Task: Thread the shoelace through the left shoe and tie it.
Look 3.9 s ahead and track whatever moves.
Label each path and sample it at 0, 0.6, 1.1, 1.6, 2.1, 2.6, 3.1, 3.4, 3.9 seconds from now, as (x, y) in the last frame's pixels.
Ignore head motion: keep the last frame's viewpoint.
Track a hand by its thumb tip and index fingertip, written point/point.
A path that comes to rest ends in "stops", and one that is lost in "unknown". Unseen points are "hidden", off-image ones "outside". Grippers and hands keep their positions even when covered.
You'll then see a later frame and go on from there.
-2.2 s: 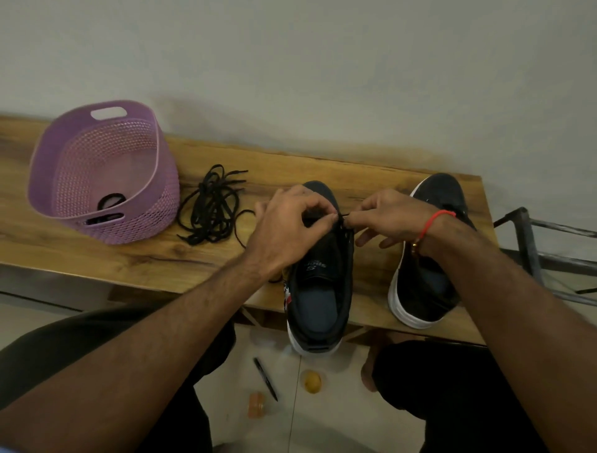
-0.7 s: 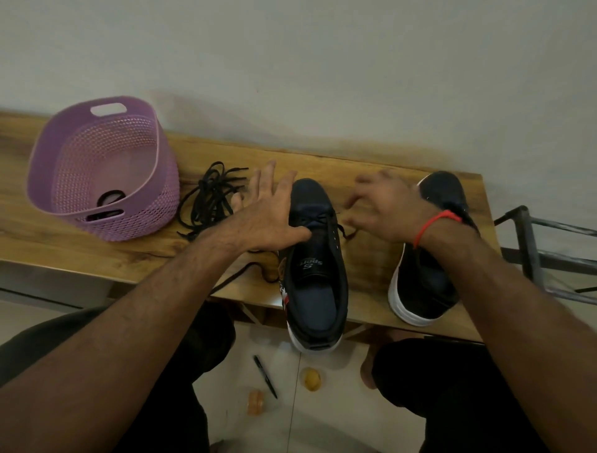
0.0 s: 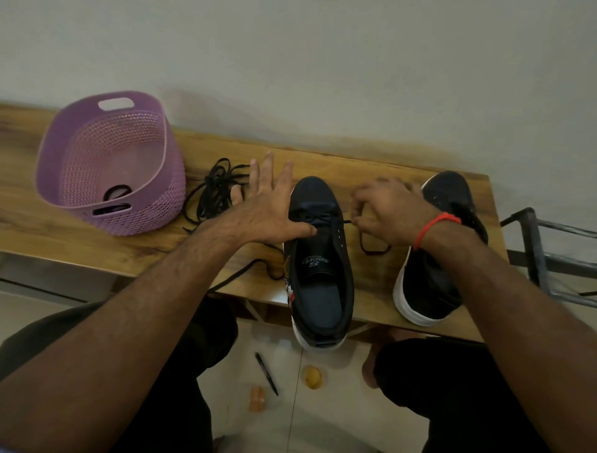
black shoelace: (336, 221) (341, 228) (337, 221) (338, 223) (319, 219) stops
left hand: (314, 233)/(288, 158) (314, 232)/(292, 163) (313, 232)/(292, 164) (314, 231)/(292, 167) (298, 224)/(293, 221) (290, 219)/(280, 218) (295, 217)/(289, 220) (295, 215)/(291, 224) (279, 209)/(296, 214)
right hand: (353, 218)/(355, 219) (389, 217)/(391, 222) (376, 219)/(384, 221) (380, 226)/(383, 226) (335, 222)/(343, 223) (354, 217)/(360, 218) (348, 223)/(354, 223) (348, 224)/(348, 219) (357, 218)/(345, 221)

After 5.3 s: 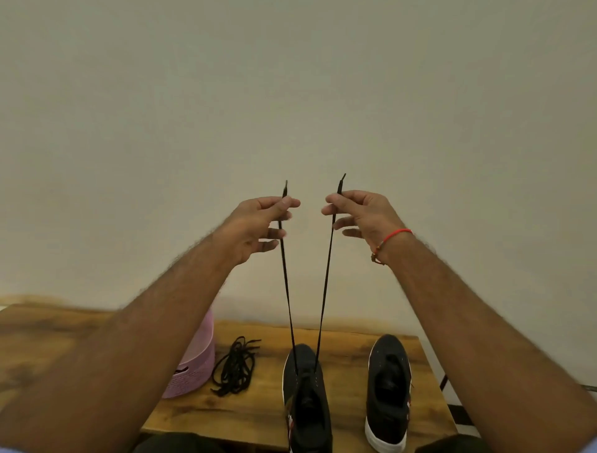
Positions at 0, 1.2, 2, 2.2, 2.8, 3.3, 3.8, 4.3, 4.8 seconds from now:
black shoelace: (322, 313) (314, 276) (328, 301) (310, 368) (316, 359) (298, 369) (292, 376) stops
left hand: (291, 198)/(299, 204) (305, 167)/(301, 169) (272, 198)/(269, 200) (258, 258)/(253, 256) (292, 368)/(279, 376) (289, 371)/(293, 381) (288, 374)/(295, 377) (292, 372)/(297, 377) (292, 369)/(296, 379)
right hand: (330, 195)/(327, 201) (312, 171)/(313, 169) (330, 200)/(334, 201) (335, 241)/(336, 238) (326, 347)/(327, 351) (303, 364)/(303, 363) (295, 378)/(297, 377) stops

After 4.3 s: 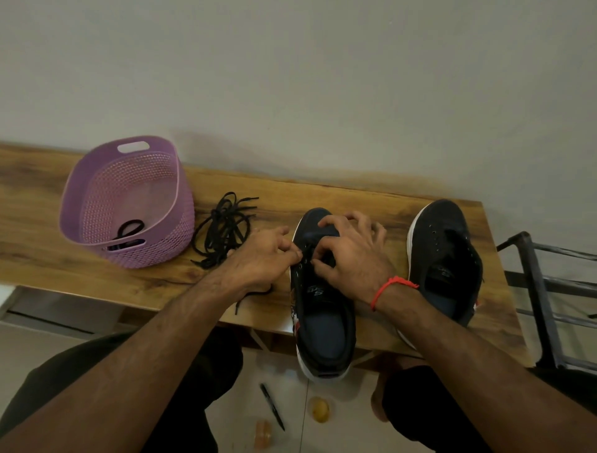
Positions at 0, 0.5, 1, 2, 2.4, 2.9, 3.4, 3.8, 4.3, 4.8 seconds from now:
black shoelace: (305, 257) (306, 256) (308, 254) (297, 234) (292, 236) (279, 268) (288, 266) (288, 265) (336, 253) (342, 258)
left hand: (302, 253)/(310, 260) (302, 249)/(308, 263) (304, 258)/(305, 258) (297, 196)/(304, 189) (273, 209)/(278, 224) (263, 279)/(244, 266) (262, 236)/(258, 230) (309, 225)/(315, 213) (330, 258)/(328, 250) (338, 266)/(335, 258)
right hand: (308, 262)/(315, 261) (306, 260)/(310, 262) (311, 247)/(313, 247) (304, 231)/(301, 225) (303, 219)/(294, 216) (322, 219)/(318, 226) (337, 232)/(345, 242) (318, 263)/(345, 261) (344, 254)/(345, 264) (348, 254)/(343, 261)

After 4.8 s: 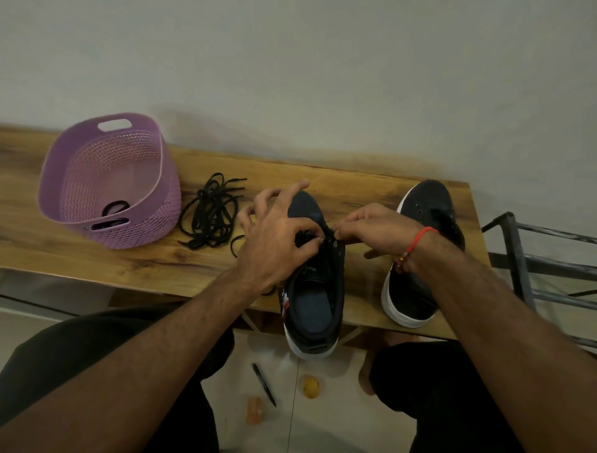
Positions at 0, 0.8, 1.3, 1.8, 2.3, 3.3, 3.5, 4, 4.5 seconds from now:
black shoelace: (328, 236) (326, 236) (325, 237) (323, 239) (322, 239) (305, 235) stops
left hand: (324, 244)/(321, 236) (302, 241)/(288, 185) (299, 245)/(286, 187) (298, 259)/(281, 187) (296, 260)/(283, 189) (276, 250)/(269, 246) (284, 247)/(278, 243) (284, 241)/(278, 240) (291, 244)/(286, 244)
right hand: (334, 232)/(330, 239) (364, 213)/(365, 218) (369, 217)/(373, 220) (375, 232)/(376, 232) (371, 236)/(375, 240) (333, 240)/(338, 239) (327, 239)/(331, 237) (327, 241)/(333, 240) (317, 240)/(319, 237)

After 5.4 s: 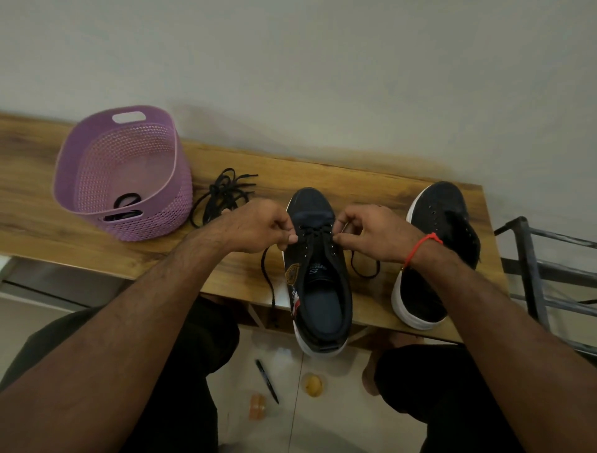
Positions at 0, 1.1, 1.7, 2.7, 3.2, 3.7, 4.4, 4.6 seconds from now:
black shoelace: (316, 233) (321, 234) (357, 202) (413, 71) (413, 39) outside (416, 135) (346, 257)
left hand: (298, 237)/(293, 243) (306, 193)/(307, 237) (259, 15)/(329, 97) unknown
right hand: (331, 236)/(333, 235) (331, 211)/(331, 236) (443, 22)/(376, 113) unknown

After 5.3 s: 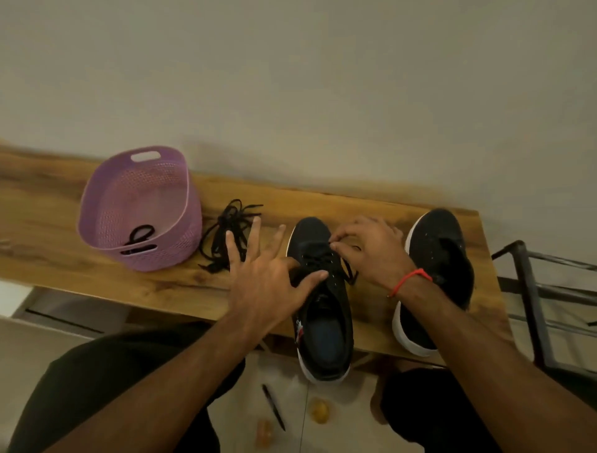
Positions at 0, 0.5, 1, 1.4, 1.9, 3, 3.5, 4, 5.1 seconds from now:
black shoelace: (325, 260) (311, 262) (308, 264) (309, 265) (309, 264) (309, 265) (295, 254) (297, 257) (280, 281)
left hand: (324, 270)/(296, 272) (308, 274)/(306, 285) (303, 267)/(309, 268) (302, 265)/(312, 268) (303, 265)/(310, 268) (306, 260)/(307, 263) (273, 211)/(281, 217) (300, 221)/(312, 224) (267, 276)/(245, 249)
right hand: (332, 240)/(329, 241) (318, 254)/(317, 254) (312, 265)/(311, 252) (312, 269)/(317, 252) (312, 268)/(317, 252) (313, 266)/(308, 244) (305, 247)/(304, 246) (309, 239)/(309, 225) (308, 248)/(302, 242)

